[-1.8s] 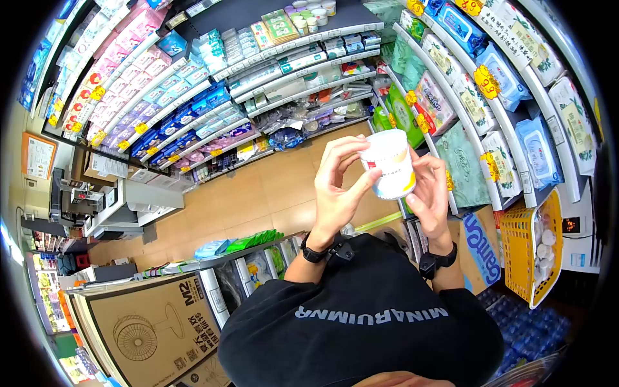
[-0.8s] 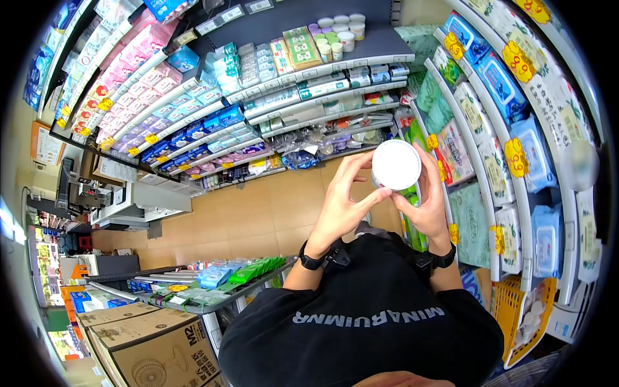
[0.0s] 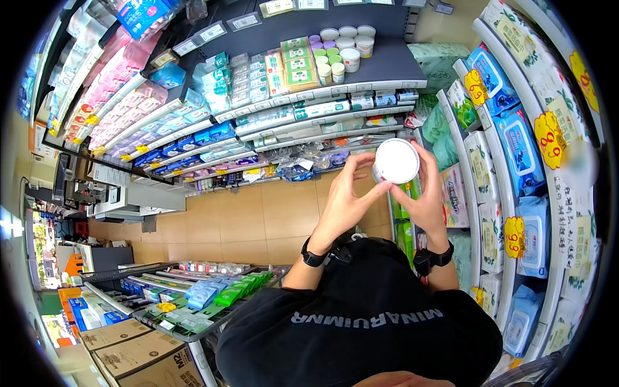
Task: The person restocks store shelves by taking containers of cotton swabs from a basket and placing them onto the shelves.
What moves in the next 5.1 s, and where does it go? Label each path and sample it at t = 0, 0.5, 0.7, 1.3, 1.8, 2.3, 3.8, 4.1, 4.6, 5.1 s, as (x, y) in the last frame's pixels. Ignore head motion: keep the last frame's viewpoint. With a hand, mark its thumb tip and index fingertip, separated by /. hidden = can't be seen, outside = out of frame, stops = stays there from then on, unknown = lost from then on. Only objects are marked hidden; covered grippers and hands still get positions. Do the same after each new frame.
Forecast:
white round cotton swab tub: (396, 162) (386, 93) (381, 68) (376, 53) stops
left hand: (390, 185)/(373, 154) (379, 110)/(367, 88) (374, 81)/(362, 65) (363, 57)/(353, 51) (363, 59)/(353, 52) (363, 60)/(353, 56) (355, 111)/(369, 112) (363, 146)/(379, 144) (375, 196)/(390, 190) (345, 275)/(363, 263)
right hand: (392, 185)/(414, 144) (384, 110)/(398, 80) (379, 83)/(392, 59) (373, 60)/(386, 46) (372, 63)/(383, 48) (371, 62)/(383, 48) (403, 133)/(412, 108) (412, 172)/(424, 143) (419, 225)/(433, 193) (399, 314)/(406, 278)

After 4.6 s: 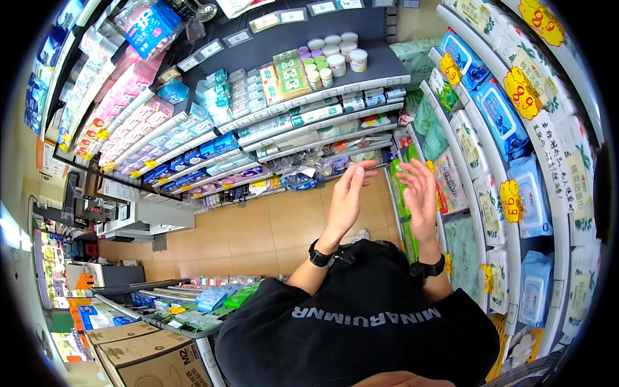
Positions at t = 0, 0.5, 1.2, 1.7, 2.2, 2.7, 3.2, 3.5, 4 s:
left hand: (359, 167)/(375, 164) (339, 243)/(357, 234) (398, 340)/(412, 333) (448, 378)/(453, 373) outside/(485, 383) (507, 383)/(505, 378) (517, 381)/(514, 375) (527, 374)/(524, 367) (530, 367)/(530, 359)
right hand: (405, 190)/(413, 159) (397, 278)/(400, 241) (405, 378)/(427, 355) outside outside outside outside (516, 386)/(520, 380) (520, 372)/(518, 367)

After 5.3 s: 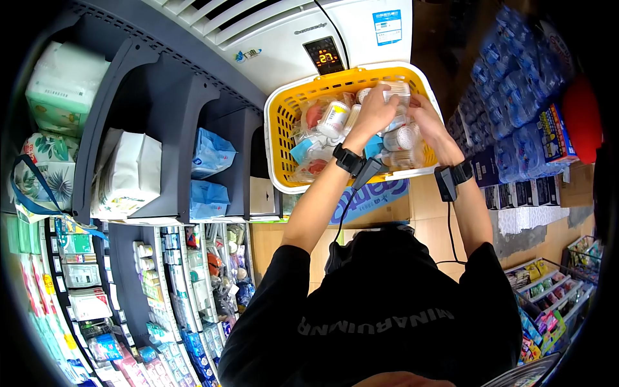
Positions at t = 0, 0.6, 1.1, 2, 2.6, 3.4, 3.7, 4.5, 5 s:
white round cotton swab tub: (396, 93) (386, 88) (351, 135) (214, 284) (195, 327) (197, 337) (200, 342) stops
left hand: (397, 97)/(387, 88) (367, 100)/(361, 81) (321, 183)/(321, 154) (195, 314)/(203, 286) (191, 351)/(186, 343) (202, 358)/(188, 347) (196, 361)/(188, 349) (191, 358)/(195, 348) (193, 360)/(196, 347)
right hand: (405, 110)/(406, 96) (408, 125)/(408, 89) (359, 177)/(363, 132) (220, 308)/(186, 280) (196, 347)/(172, 321) (203, 356)/(175, 344) (197, 356)/(179, 338) (204, 357)/(187, 341) (199, 350)/(189, 337)

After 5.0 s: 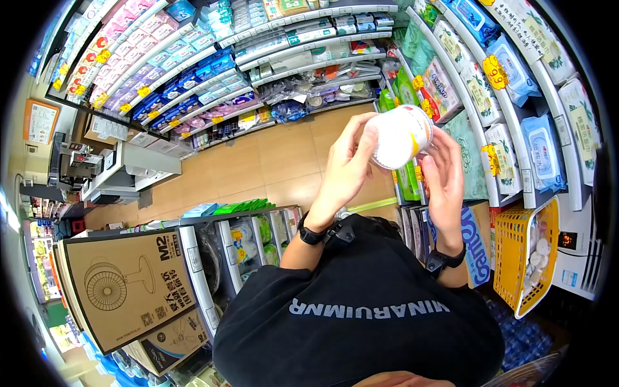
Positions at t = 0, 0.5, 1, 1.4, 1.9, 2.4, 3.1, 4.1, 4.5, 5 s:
white round cotton swab tub: (399, 136) (408, 132) (391, 131) (395, 128) (377, 76) (373, 23) (363, 3) outside stops
left hand: (371, 125)/(384, 125) (397, 167)/(380, 116) (386, 162)/(362, 113) (390, 149)/(371, 104) (374, 80)/(355, 51) (373, 19)/(356, 2) outside outside outside outside
right hand: (426, 157)/(434, 128) (424, 154)/(435, 118) (395, 163)/(421, 114) (390, 153)/(414, 108) (374, 88)/(390, 52) (373, 26)/(382, 4) (362, 3)/outside outside stops

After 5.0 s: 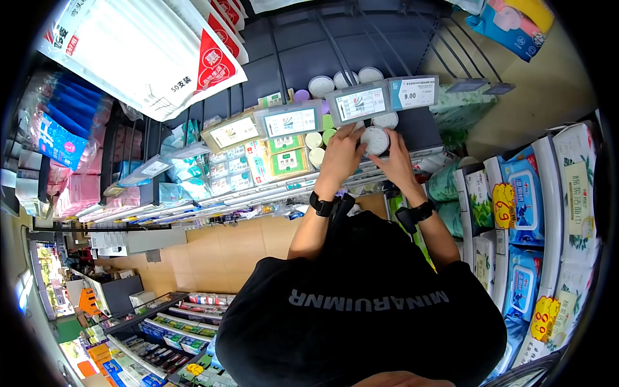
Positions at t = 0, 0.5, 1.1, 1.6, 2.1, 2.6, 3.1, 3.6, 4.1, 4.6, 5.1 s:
left hand: (364, 145)/(361, 129) (371, 156)/(367, 135) (378, 157)/(376, 131) (378, 156)/(375, 133) (377, 157)/(376, 130) (384, 160)/(372, 134) (379, 228)/(376, 208) (360, 311)/(362, 297) (361, 344)/(366, 331) (338, 375)/(342, 365) outside
right hand: (372, 155)/(385, 128) (391, 149)/(394, 122) (394, 133)/(401, 116) (390, 123)/(398, 114) (389, 124)/(396, 116) (398, 132)/(409, 123) (425, 219)/(419, 200) (401, 318)/(400, 297) (398, 352)/(400, 335) (371, 386)/(374, 373) outside

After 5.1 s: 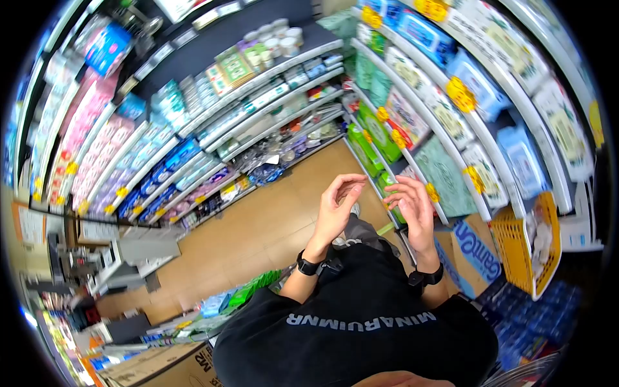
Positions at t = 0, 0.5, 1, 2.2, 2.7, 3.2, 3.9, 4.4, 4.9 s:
slim cotton swab tub with yellow and white label: hidden (543, 230) (543, 230) (550, 231) (556, 250) (539, 246) (402, 246) (357, 240) (365, 229)
left hand: (360, 188)/(363, 179) (473, 239)/(476, 232) (538, 262)/(540, 255) (548, 240)/(551, 226) (555, 255)/(558, 247) (532, 263)/(544, 231) (376, 277)/(367, 259) (340, 275)/(318, 253) (359, 263)/(334, 234)
right hand: (400, 200)/(399, 177) (493, 263)/(499, 245) (535, 282)/(542, 272) (543, 250)/(549, 240) (548, 270)/(560, 265) (534, 271)/(552, 260) (425, 266)/(434, 231) (373, 251)/(374, 216) (378, 232)/(378, 197)

